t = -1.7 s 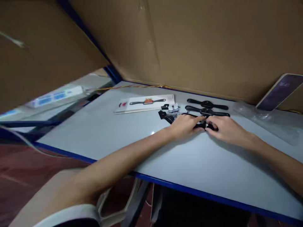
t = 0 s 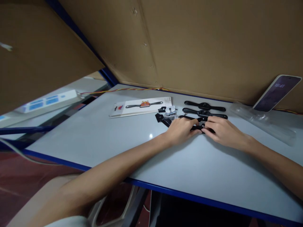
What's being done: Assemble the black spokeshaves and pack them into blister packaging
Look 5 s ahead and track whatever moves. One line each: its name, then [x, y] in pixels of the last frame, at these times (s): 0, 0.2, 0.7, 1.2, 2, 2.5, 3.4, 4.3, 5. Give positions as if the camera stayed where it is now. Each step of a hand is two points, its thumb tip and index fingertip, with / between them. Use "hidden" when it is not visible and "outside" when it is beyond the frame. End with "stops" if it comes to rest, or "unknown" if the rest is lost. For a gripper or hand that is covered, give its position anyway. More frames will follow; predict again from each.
black spokeshave with cap and screw: [199, 128] [199, 128] [200, 129] [202, 129] [201, 128] [201, 129] [200, 129] [201, 134] [201, 135]
left hand: [199, 130]/[196, 126] [199, 130]/[196, 127] [199, 131]/[196, 126] [198, 132]/[194, 127] [197, 132]/[194, 127] [198, 131]/[195, 126] [198, 131]/[194, 126] [201, 138]/[195, 132] [175, 111]/[174, 109]
right hand: [204, 129]/[207, 133] [205, 131]/[206, 134] [207, 132]/[209, 136] [212, 125]/[205, 127] [205, 133]/[205, 135] [209, 132]/[208, 134] [206, 127]/[208, 132] [205, 126]/[209, 134] [212, 122]/[211, 122]

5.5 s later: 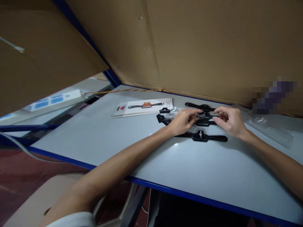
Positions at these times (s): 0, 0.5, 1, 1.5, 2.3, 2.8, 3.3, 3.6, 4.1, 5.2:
slotted steel blade: [213, 115] [204, 118] [203, 118] [204, 119] [207, 123] [207, 123] [207, 123] [205, 122] stops
left hand: [196, 118]/[203, 113] [184, 112]/[192, 114] [177, 110]/[179, 109] [180, 114]/[186, 113] [182, 113]/[185, 116] [199, 123]/[204, 121] [194, 123]/[195, 122] [194, 124]/[198, 124] stops
right hand: [211, 118]/[211, 115] [207, 118]/[207, 121] [206, 118]/[205, 118] [207, 122]/[203, 118] [211, 116]/[216, 124] [208, 120]/[205, 120] [211, 117]/[212, 119] [208, 122]/[207, 124] [210, 123]/[207, 123] [209, 123]/[204, 124]

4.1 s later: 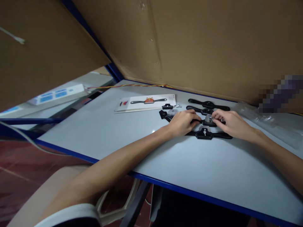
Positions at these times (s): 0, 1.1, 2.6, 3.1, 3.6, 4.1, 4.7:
right hand: [214, 120]/[211, 120] [213, 120]/[208, 121] [211, 123]/[213, 127] [212, 118]/[213, 123] stops

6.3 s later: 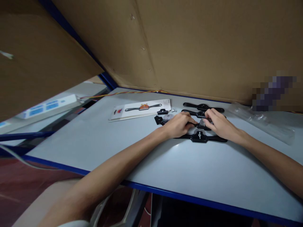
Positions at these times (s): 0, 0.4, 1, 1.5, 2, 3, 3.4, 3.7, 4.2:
left hand: [191, 124]/[197, 124] [192, 125]/[198, 125] [192, 125]/[197, 127] [192, 125]/[198, 126] [192, 125]/[197, 128] [191, 125]/[201, 119] [191, 125]/[201, 118] [192, 124]/[200, 119] [191, 127]/[195, 127]
right hand: [204, 120]/[207, 120] [203, 125]/[206, 121] [206, 121]/[204, 122] [207, 124]/[210, 121] [202, 125]/[204, 125] [208, 123]/[206, 120] [208, 124]/[207, 121] [204, 124]/[206, 122] [204, 123]/[207, 129]

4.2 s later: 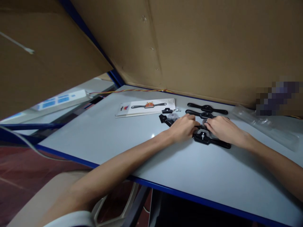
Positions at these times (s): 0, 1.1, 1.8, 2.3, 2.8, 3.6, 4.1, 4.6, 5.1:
slotted steel blade: hidden [181, 115] hidden hidden [207, 113] [206, 113] [204, 115] stops
left hand: [194, 127]/[198, 128] [169, 106]/[168, 108] [178, 120]/[174, 115] [193, 110]/[191, 111] [208, 107]/[211, 108] [195, 115]/[198, 114] [195, 117]/[195, 116] [199, 119]/[198, 116] [201, 119]/[199, 116]
right hand: [207, 124]/[210, 131] [182, 119]/[180, 119] [218, 109]/[216, 107] [216, 115]/[215, 118] [219, 111]/[219, 115] [209, 110]/[211, 110] [210, 111]/[203, 108] [207, 113]/[206, 114] [209, 114]/[204, 116]

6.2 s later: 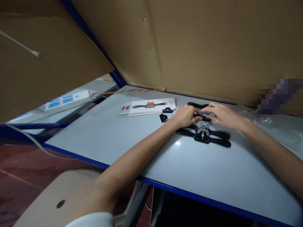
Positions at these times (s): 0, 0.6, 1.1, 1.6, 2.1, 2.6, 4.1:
right hand: [207, 116]/[200, 113] [205, 116]/[204, 119] [206, 114]/[204, 116] [202, 117]/[204, 114] [205, 112]/[209, 117] stops

